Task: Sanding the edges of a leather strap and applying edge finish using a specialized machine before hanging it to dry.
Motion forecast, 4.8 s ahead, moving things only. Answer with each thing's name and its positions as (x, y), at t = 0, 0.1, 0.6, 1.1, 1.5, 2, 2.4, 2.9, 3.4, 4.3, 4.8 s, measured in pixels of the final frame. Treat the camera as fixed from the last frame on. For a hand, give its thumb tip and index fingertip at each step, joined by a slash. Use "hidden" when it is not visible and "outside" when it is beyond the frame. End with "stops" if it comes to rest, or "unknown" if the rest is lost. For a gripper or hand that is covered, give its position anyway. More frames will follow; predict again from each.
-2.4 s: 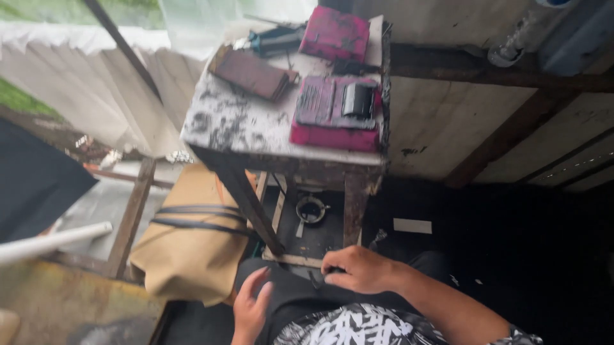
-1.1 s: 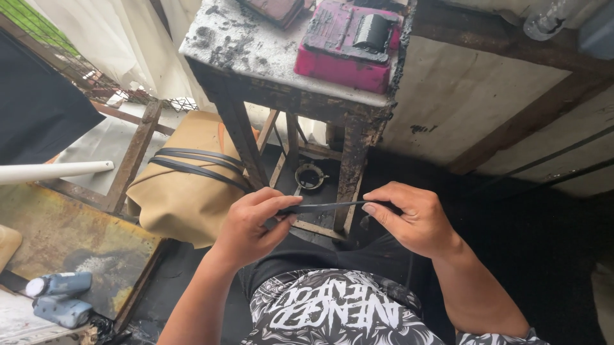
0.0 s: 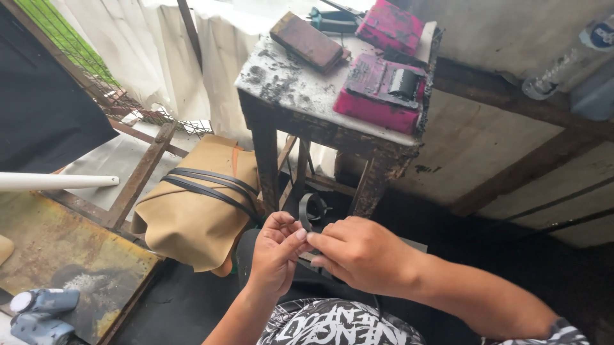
black leather strap: (305, 213) (297, 217) (298, 258) (267, 264) (273, 267) (305, 312) (300, 301) (291, 307) (289, 304) (283, 308) (272, 312)
wide reddish-brown sanding block: (306, 41) (306, 41) (295, 37) (266, 180) (291, 212) (292, 267) (303, 226) (298, 222) (302, 209) (309, 212) (310, 195)
left hand: (302, 232)/(294, 220) (290, 229)/(285, 214) (263, 235)/(254, 215) (247, 242)/(240, 215) (258, 253)/(249, 217) (284, 262)/(283, 221) (291, 274)/(287, 211) (283, 280)/(281, 213) (277, 247)/(279, 220) (281, 263)/(277, 216) (271, 245)/(273, 224)
right hand: (315, 256)/(315, 244) (306, 235)/(316, 223) (310, 66)/(326, 46) (312, 203)/(294, 168) (311, 241)/(306, 211) (321, 282)/(313, 259) (324, 272)/(316, 249) (317, 271)/(309, 246) (321, 236)/(318, 210) (327, 247)/(324, 229) (324, 224)/(327, 195)

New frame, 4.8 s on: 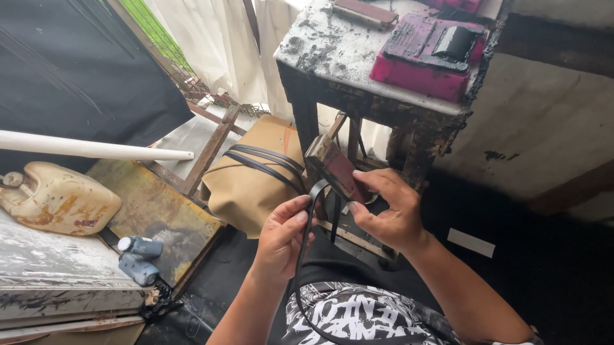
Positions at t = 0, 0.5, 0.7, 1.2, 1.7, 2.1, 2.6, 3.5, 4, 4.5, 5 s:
black leather strap: (298, 280) (298, 278) (299, 287) (304, 293) (310, 277) (312, 287) (308, 274) (312, 267) (307, 250) (309, 269) (303, 269)
wide reddish-brown sanding block: (338, 171) (326, 190) (308, 232) (299, 249) (333, 174) (302, 245) (346, 165) (334, 186) (352, 169) (322, 205) (323, 183)
left hand: (303, 218)/(307, 199) (303, 228)/(308, 190) (305, 230)/(308, 192) (289, 231)/(313, 198) (308, 224)/(308, 194) (303, 252)/(309, 195) (306, 243)/(315, 199) (310, 240)/(319, 200) (300, 233)/(308, 199) (305, 239)/(306, 202) (303, 238)/(306, 202)
right hand: (352, 201)/(356, 172) (345, 220)/(344, 197) (343, 230)/(338, 215) (331, 240)/(330, 230) (344, 212)/(352, 186) (334, 240)/(333, 226) (360, 196)/(365, 172) (345, 224)/(348, 206) (363, 206)/(373, 178) (340, 243)/(337, 226) (337, 225)/(333, 214)

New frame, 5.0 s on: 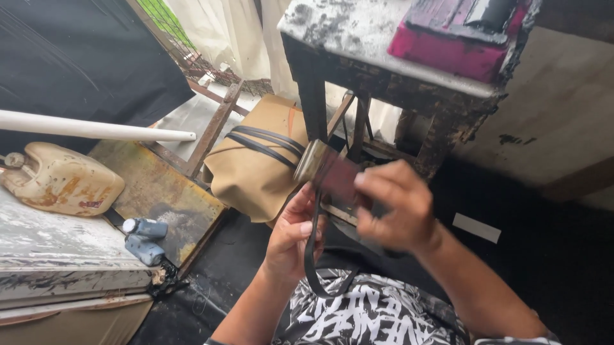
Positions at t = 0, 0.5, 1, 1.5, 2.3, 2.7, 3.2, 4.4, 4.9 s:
black leather strap: (309, 261) (314, 267) (309, 255) (304, 257) (299, 260) (301, 257) (308, 267) (298, 246) (298, 251)
wide reddish-brown sanding block: (332, 173) (309, 215) (334, 164) (316, 199) (333, 169) (330, 172) (302, 230) (330, 168) (332, 165)
left hand: (309, 229)/(313, 192) (298, 214)/(304, 194) (309, 226)/(310, 181) (305, 225)/(311, 185) (302, 215)/(311, 175) (304, 215)/(309, 183) (306, 220)/(309, 179) (305, 222)/(315, 190) (304, 230)/(308, 181)
right hand: (347, 219)/(342, 208) (341, 240)/(339, 218) (347, 204)/(353, 185) (347, 223)/(341, 201) (350, 207)/(354, 185) (355, 194)/(357, 172) (339, 246)/(330, 223) (346, 210)/(348, 194) (348, 200)/(351, 182)

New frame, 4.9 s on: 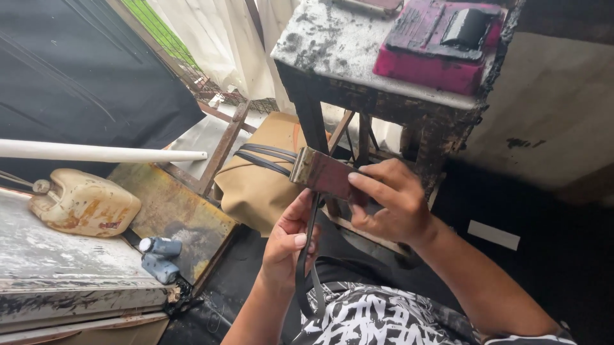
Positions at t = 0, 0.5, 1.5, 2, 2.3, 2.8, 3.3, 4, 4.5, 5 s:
black leather strap: (302, 261) (303, 260) (322, 259) (303, 265) (304, 268) (321, 270) (307, 247) (303, 257) (312, 204) (312, 190)
wide reddish-brown sanding block: (329, 176) (326, 174) (314, 194) (301, 231) (305, 224) (304, 246) (319, 205) (316, 201) (301, 253) (308, 234)
left hand: (306, 240)/(310, 192) (306, 241)/(310, 192) (308, 224)/(301, 196) (296, 237)/(304, 180) (299, 243)/(308, 188) (300, 223)/(308, 205) (295, 227)/(292, 178) (298, 237)/(308, 189) (303, 251)/(308, 192) (302, 227)/(306, 201)
right hand: (347, 209)/(348, 191) (350, 206)/(348, 187) (336, 224)/(335, 196) (337, 241)/(331, 221) (340, 238)/(332, 219) (335, 261)/(328, 239) (345, 238)/(342, 210) (338, 234)/(336, 216) (333, 250)/(332, 237) (339, 255)/(334, 235)

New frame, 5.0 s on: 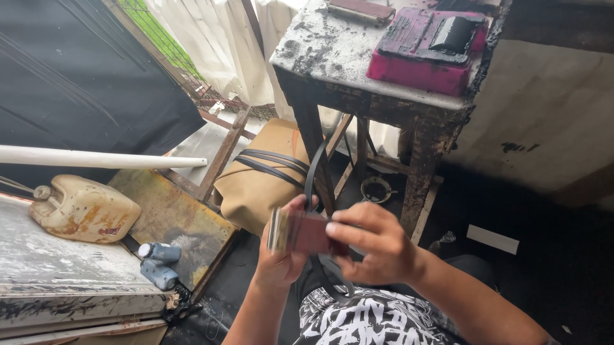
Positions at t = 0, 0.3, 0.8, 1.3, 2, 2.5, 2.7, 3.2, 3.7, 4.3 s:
black leather strap: (310, 192) (305, 250) (311, 209) (310, 211) (305, 241) (303, 241) (311, 204) (313, 208) (312, 213) (315, 214)
wide reddish-brown sanding block: (305, 233) (325, 193) (296, 252) (300, 253) (323, 195) (320, 191) (303, 234) (299, 252) (305, 258) (309, 251)
left hand: (300, 227)/(304, 203) (302, 239)/(306, 200) (299, 251)/(304, 202) (299, 241)/(305, 202) (305, 241)/(310, 207) (301, 245)/(307, 210) (291, 246)/(306, 212) (285, 248)/(310, 211) (288, 249)/(307, 211) (302, 260)/(310, 215)
right hand: (336, 254)/(331, 233) (343, 230)/(339, 212) (331, 244)/(329, 232) (333, 246)/(332, 232) (346, 215)/(343, 202) (338, 219)/(338, 203) (339, 238)/(329, 224) (333, 246)/(327, 233) (336, 254)/(330, 239) (341, 243)/(338, 232)

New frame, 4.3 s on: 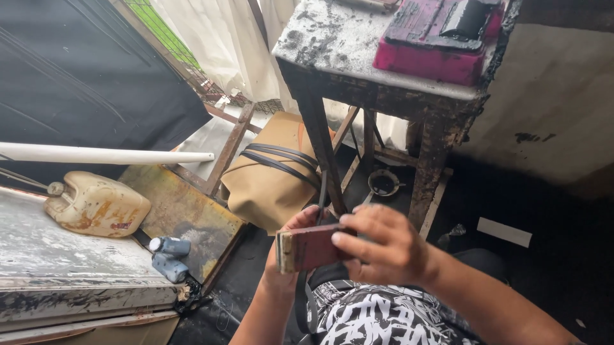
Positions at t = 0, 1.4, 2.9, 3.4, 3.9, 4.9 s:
black leather strap: (320, 209) (273, 236) (352, 256) (396, 250) (406, 254) (394, 267)
wide reddish-brown sanding block: (315, 247) (308, 46) stops
left hand: (308, 256)/(315, 210) (260, 224)/(246, 187) unknown
right hand: (347, 238)/(343, 227) (287, 213)/(283, 205) (522, 251)/(528, 250) (596, 238)/(601, 231) (549, 249)/(548, 237) (428, 234)/(414, 228)

